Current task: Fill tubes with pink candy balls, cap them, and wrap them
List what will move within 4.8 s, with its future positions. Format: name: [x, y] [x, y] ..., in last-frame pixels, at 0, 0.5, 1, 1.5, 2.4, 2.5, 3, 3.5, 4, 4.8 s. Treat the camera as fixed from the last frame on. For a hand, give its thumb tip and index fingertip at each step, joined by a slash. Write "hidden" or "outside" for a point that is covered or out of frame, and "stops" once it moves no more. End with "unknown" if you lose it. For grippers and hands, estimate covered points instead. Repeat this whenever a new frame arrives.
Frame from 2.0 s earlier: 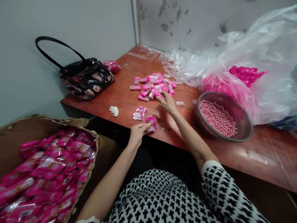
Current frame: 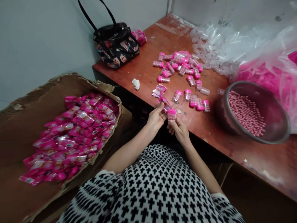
pink printed wrapper sleeve: [165, 103] [166, 104] [166, 104] [173, 103] [162, 106] [163, 106] [167, 106] [168, 107] [171, 106] [177, 105]
pink-capped candy tube: [172, 115] [175, 115] [176, 115] hidden hidden hidden [185, 115] [178, 117] stops
left hand: [163, 103]/[164, 105] [165, 103]/[165, 106] [167, 103]/[166, 106] [172, 105]/[173, 107] [159, 107]/[161, 107] [161, 107]/[162, 107] [166, 106]/[167, 107] [167, 105]/[168, 108] [170, 106]/[171, 108] [182, 111]/[179, 114]
right hand: [170, 120]/[168, 122] [173, 120]/[171, 121] [174, 120]/[171, 121] [172, 119]/[169, 109] [180, 112]/[179, 110] [177, 115]/[178, 111] [183, 118]/[188, 120] [175, 123]/[176, 122] [176, 120]/[176, 121] [176, 121]/[177, 120]

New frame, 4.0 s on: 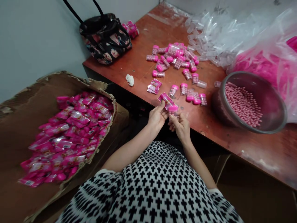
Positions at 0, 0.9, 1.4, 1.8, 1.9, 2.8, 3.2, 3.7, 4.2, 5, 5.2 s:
pink printed wrapper sleeve: [166, 101] [172, 100] [170, 99] [170, 99] [168, 100] hidden hidden hidden hidden hidden hidden
pink-capped candy tube: [173, 90] [173, 90] [173, 90] [173, 90] [173, 90] [173, 90] [173, 90] [173, 90] [173, 89] [168, 107] [169, 107]
pink printed wrapper sleeve: hidden hidden hidden hidden hidden [154, 85] [156, 84] [164, 108] [156, 103] [163, 96] [165, 95]
left hand: [165, 100]/[166, 103] [177, 105]/[175, 109] [175, 106]/[173, 109] [175, 105]/[174, 108] [172, 103]/[172, 108] [148, 88]/[147, 84] [156, 88]/[158, 85] [165, 107]/[165, 109] [157, 100]/[155, 104] [164, 94]/[164, 99] [171, 99]/[168, 101]
right hand: [172, 115]/[172, 116] [172, 116]/[173, 115] [174, 114]/[173, 112] [175, 117]/[176, 114] [174, 117]/[175, 114] [169, 111]/[170, 113] [169, 105]/[169, 107] [166, 105]/[168, 99] [173, 93]/[177, 93] [172, 111]/[168, 112] [173, 111]/[169, 110]

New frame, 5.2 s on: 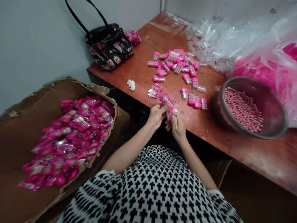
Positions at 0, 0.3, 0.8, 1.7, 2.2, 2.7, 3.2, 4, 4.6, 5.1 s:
pink-capped candy tube: [169, 111] [170, 112] [171, 115] [169, 118] [171, 117] [169, 119] [174, 121] [173, 117] stops
pink printed wrapper sleeve: [165, 100] [167, 100] [167, 102] [168, 104] [169, 104] [168, 106] [173, 108] [174, 106] stops
left hand: [171, 104]/[168, 106] [172, 107]/[169, 111] [173, 108]/[171, 112] [173, 113]/[171, 117] [173, 112]/[170, 116] [173, 112]/[169, 117] [176, 116]/[173, 121] [169, 117]/[171, 115] [168, 115]/[169, 117] [170, 123]/[171, 123]
right hand: [173, 116]/[169, 115] [174, 115]/[169, 116] [174, 115]/[169, 115] [173, 117]/[167, 120] [173, 118]/[169, 118] [172, 120]/[168, 118] [177, 121]/[173, 120] [178, 119]/[173, 123] [177, 119]/[173, 124] [178, 117]/[173, 121]

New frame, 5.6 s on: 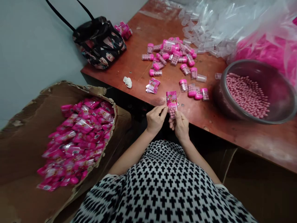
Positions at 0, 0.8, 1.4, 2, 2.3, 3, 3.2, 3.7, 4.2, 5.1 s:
pink-capped candy tube: [173, 111] [171, 112] [173, 111] [170, 113] [172, 113] [167, 115] [168, 115] [170, 116] stops
pink printed wrapper sleeve: [172, 100] [168, 100] [170, 98] [167, 102] [169, 102] [164, 105] [165, 105] [167, 103] stops
left hand: [167, 108]/[168, 108] [167, 105]/[168, 109] [168, 107]/[173, 111] [166, 103]/[168, 111] [172, 106]/[170, 111] [164, 100]/[162, 110] [166, 99]/[164, 108] [171, 106]/[174, 110] [175, 110]/[177, 113] [173, 111]/[175, 114]
right hand: [177, 112]/[172, 115] [174, 112]/[169, 114] [177, 111]/[172, 116] [174, 115]/[169, 113] [175, 115]/[170, 114] [170, 117]/[166, 116] [170, 117]/[166, 116] [172, 117]/[168, 116] [174, 117]/[170, 119] [172, 119]/[169, 117]

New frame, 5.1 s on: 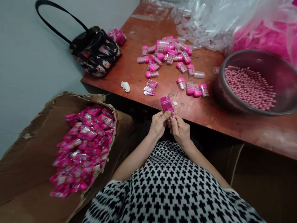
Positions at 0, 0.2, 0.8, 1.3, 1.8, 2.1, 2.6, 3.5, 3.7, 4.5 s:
pink-capped candy tube: [170, 117] [170, 119] [171, 120] [169, 118] [169, 118] [168, 117] [167, 123] [167, 117] [169, 114] [171, 115]
pink printed wrapper sleeve: [167, 105] [167, 106] [168, 107] [165, 106] [164, 106] [162, 107] [160, 112] [162, 107] [166, 103] [168, 104]
left hand: [171, 111]/[174, 114] [173, 113]/[174, 116] [173, 114]/[173, 119] [172, 112]/[174, 114] [166, 111]/[171, 114] [167, 109]/[170, 111] [172, 116]/[176, 118] [166, 111]/[166, 113] [157, 109]/[167, 112] [165, 114]/[167, 115]
right hand: [172, 119]/[169, 117] [173, 118]/[170, 119] [173, 119]/[170, 120] [172, 119]/[168, 119] [172, 117]/[167, 120] [170, 120]/[167, 119] [169, 124]/[167, 124] [168, 122]/[167, 120] [171, 118]/[168, 122] [172, 119]/[170, 123]

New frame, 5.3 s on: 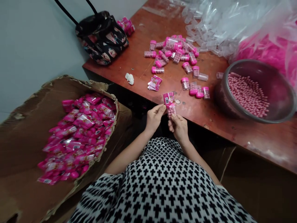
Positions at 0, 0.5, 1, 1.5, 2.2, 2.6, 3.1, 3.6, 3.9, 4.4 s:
pink-capped candy tube: [172, 111] [171, 110] [171, 108] [171, 108] [175, 109] [171, 109] [173, 111] [171, 118] [169, 117] [167, 121]
pink printed wrapper sleeve: [169, 99] [168, 98] [167, 97] [169, 97] [171, 96] [167, 99] [170, 100] [170, 107] [167, 105] [166, 110]
left hand: [165, 107]/[167, 107] [169, 104]/[170, 109] [168, 109]/[168, 105] [168, 108]/[167, 109] [170, 102]/[166, 95] [168, 99]/[165, 101] [172, 103]/[170, 103] [173, 108]/[169, 111] [168, 111]/[167, 106] [169, 109]/[165, 111]
right hand: [173, 114]/[170, 118] [170, 115]/[169, 120] [172, 111]/[169, 117] [171, 112]/[169, 119] [176, 112]/[173, 118] [173, 114]/[172, 108] [175, 112]/[173, 107] [173, 118]/[169, 111] [172, 115]/[169, 111] [169, 119]/[166, 114]

